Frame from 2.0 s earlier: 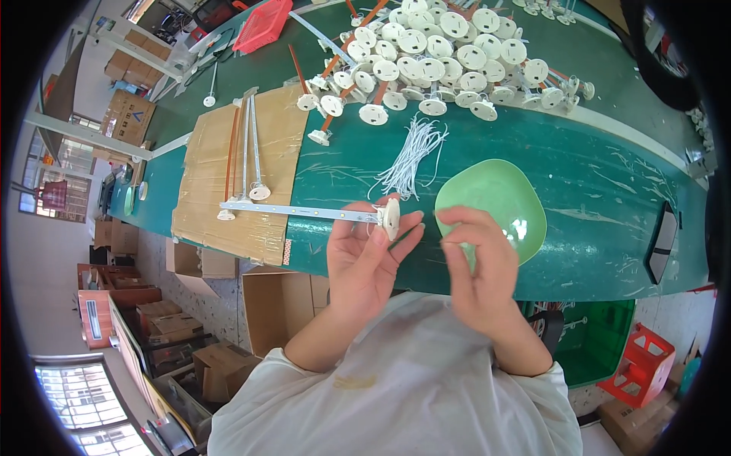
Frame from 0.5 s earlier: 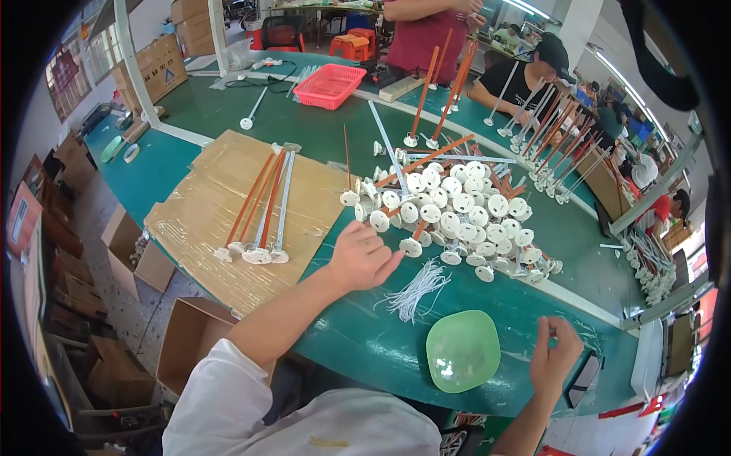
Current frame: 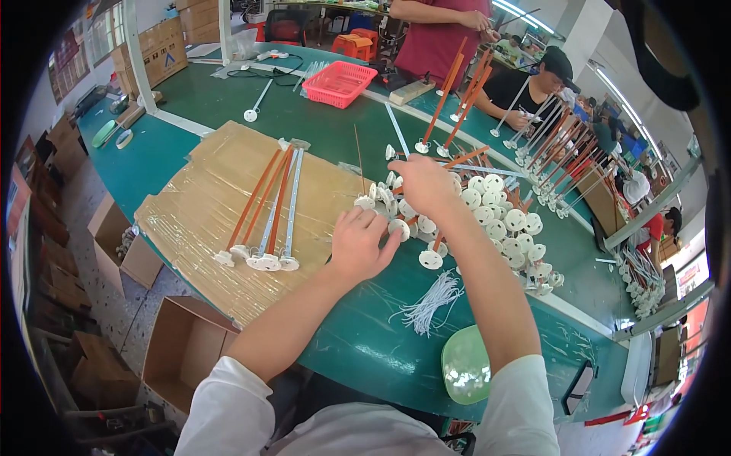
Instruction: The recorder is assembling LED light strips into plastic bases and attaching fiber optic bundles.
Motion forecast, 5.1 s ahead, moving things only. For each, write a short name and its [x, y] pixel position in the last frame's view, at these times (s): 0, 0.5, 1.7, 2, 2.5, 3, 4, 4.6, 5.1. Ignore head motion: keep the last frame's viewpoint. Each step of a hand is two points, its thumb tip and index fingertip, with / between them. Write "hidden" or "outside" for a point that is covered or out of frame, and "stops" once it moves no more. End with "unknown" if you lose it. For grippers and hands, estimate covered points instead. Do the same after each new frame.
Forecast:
LED strip with round white base: [399, 135] [399, 135] [566, 205] [569, 256] [547, 284] [533, 271] [521, 276] [512, 284] [509, 266]
left hand: [399, 230]/[386, 235] [396, 234]/[385, 227] [448, 276]/[453, 251] [489, 336]/[508, 309] [466, 336]/[487, 296] [461, 292]/[481, 294] [456, 295]/[484, 296] [458, 302]/[487, 302] [455, 292]/[482, 290]
right hand: [418, 180]/[403, 167] [338, 277]/[332, 257] [512, 242]/[515, 243] [527, 295]/[526, 290] [482, 327]/[479, 318] [502, 310]/[496, 307] [474, 323]/[481, 314] [477, 328]/[486, 325] [485, 327]/[493, 330]

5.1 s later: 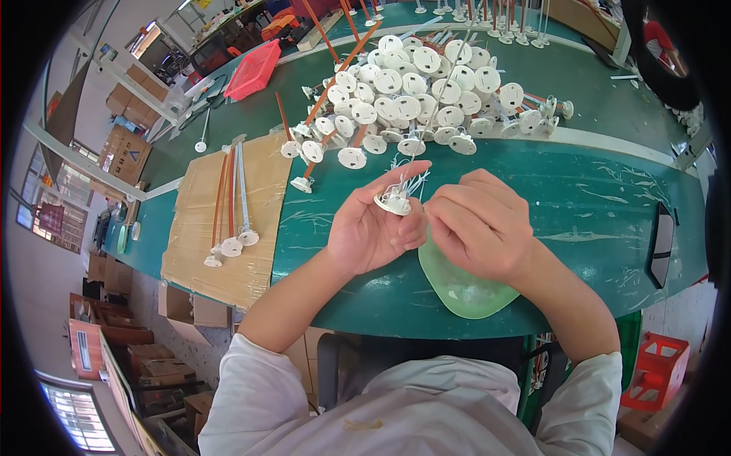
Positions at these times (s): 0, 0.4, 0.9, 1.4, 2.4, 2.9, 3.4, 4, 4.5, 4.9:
LED strip with round white base: [434, 114] [430, 107] [489, 105] [515, 106] [616, 301] [590, 279] [562, 219] [470, 182] [418, 62] outside
left hand: [382, 181]/[429, 162] [381, 179]/[424, 157] [399, 203]/[423, 171] [424, 216]/[428, 173] [541, 375]/[569, 359] [551, 358]/[586, 360] [516, 338]/[549, 356] [437, 297]/[488, 293] [377, 263]/[406, 219] [349, 114]/[365, 85]
right hand: [443, 205]/[443, 204] [473, 163]/[472, 151] [426, 213]/[416, 211] [445, 201]/[447, 198] unknown

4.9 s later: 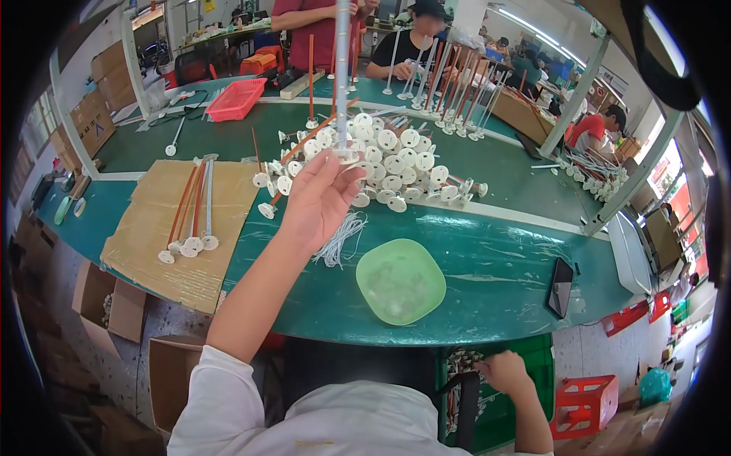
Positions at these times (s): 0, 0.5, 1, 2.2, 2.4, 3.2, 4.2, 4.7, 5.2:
LED strip with round white base: [342, 74] [306, 172] [300, 199] [322, 210] [329, 217] [322, 220] [293, 176] [313, 181] [325, 316]
left hand: [340, 162]/[353, 147] [382, 201]/[381, 178] [378, 230]/[379, 199] [381, 243]/[387, 205] [384, 255]/[392, 214] [394, 261]/[399, 220] [392, 260]/[407, 222] [393, 250]/[394, 226] [390, 255]/[394, 231]
right hand: [490, 371]/[490, 373] [415, 298]/[397, 285] [409, 301]/[395, 293] [410, 237]/[411, 232] [403, 246]/[404, 240] [406, 248]/[406, 244] [407, 249]/[407, 239] [404, 240]/[401, 230] [401, 244]/[399, 238]

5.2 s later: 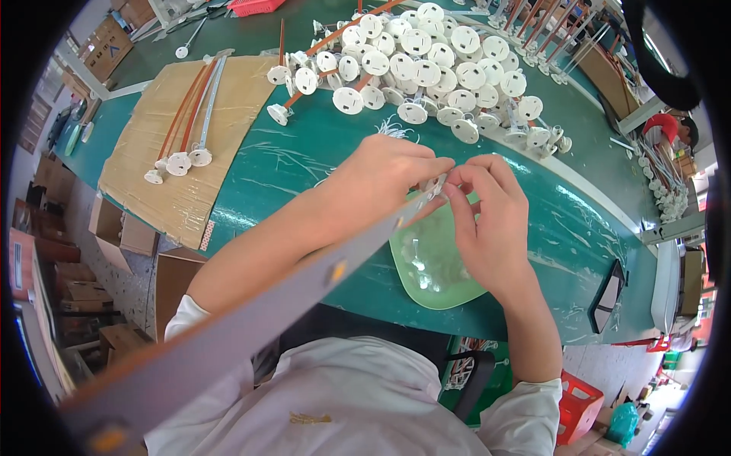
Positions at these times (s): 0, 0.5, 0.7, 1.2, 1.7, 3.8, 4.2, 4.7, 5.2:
LED strip with round white base: [331, 274] [360, 148] [369, 109] [493, 87] [530, 102] [176, 81] [346, 238] [326, 274] [378, 291]
left hand: [439, 202]/[452, 168] [441, 200]/[454, 169] [440, 202]/[456, 167] [441, 191]/[445, 155] [446, 195]/[427, 164] [167, 159]/[191, 158] [282, 345]/[341, 313] [315, 365]/[362, 327] [339, 394]/[380, 351]
right hand: [458, 189]/[458, 181] [463, 186]/[462, 183] [469, 183]/[469, 179] [581, 148]/[573, 139] [693, 256]/[698, 245] [552, 392]/[571, 377] [362, 348]/[363, 343] [351, 371]/[349, 382] [385, 395]/[388, 393]

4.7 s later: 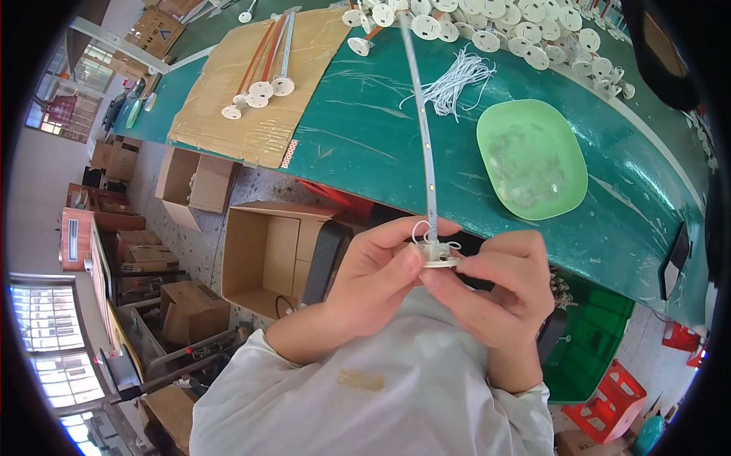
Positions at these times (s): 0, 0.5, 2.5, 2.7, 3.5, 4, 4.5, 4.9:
LED strip with round white base: [426, 142] [478, 151] [236, 65] [252, 56] stops
LED strip with round white base: [352, 7] [352, 7] [352, 7] [352, 7] [357, 15] [423, 98] [476, 156] [369, 115]
left hand: [406, 249]/[454, 226] [429, 285]/[474, 246] [232, 85]/[224, 89] [242, 87]/[231, 88] [325, 91]/[329, 68] [439, 287]/[473, 215] [471, 317]/[505, 259] [433, 261]/[451, 203]
right hand: [438, 278]/[439, 279] [476, 302]/[484, 288] unknown

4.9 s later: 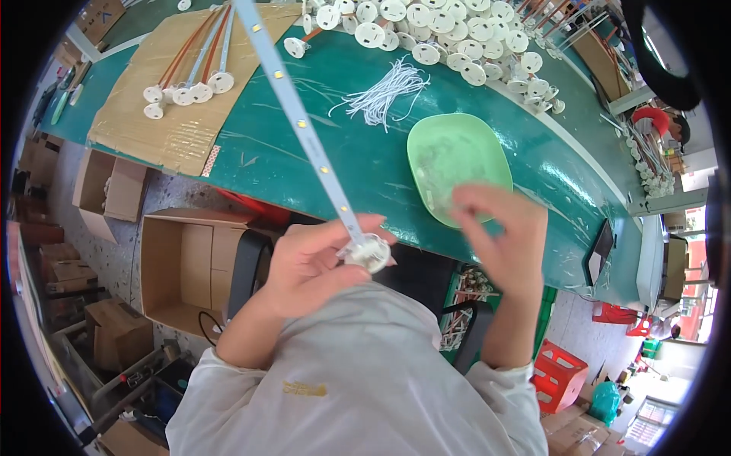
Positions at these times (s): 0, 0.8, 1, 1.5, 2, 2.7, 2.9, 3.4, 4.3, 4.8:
LED strip with round white base: [299, 123] [285, 70] [278, 69] [286, 56] [279, 41] [284, 55] [241, 107] [274, 218] [293, 221] [296, 224]
left hand: [366, 274]/[382, 216] [364, 185]/[362, 135] [364, 188]/[361, 137] [363, 173]/[360, 128] [362, 169]/[358, 128] [364, 183]/[364, 139] [319, 213]/[341, 147] [250, 324]/[325, 251] [293, 301]/[345, 256] [313, 297]/[352, 242]
right hand: [454, 222]/[459, 200] [460, 157]/[462, 150] [469, 165]/[471, 160] [492, 169]/[490, 163] [493, 168]/[487, 164] [484, 178]/[486, 172] [478, 236]/[493, 232] [377, 334]/[391, 326] [379, 314]/[388, 317] [409, 315]/[418, 318]

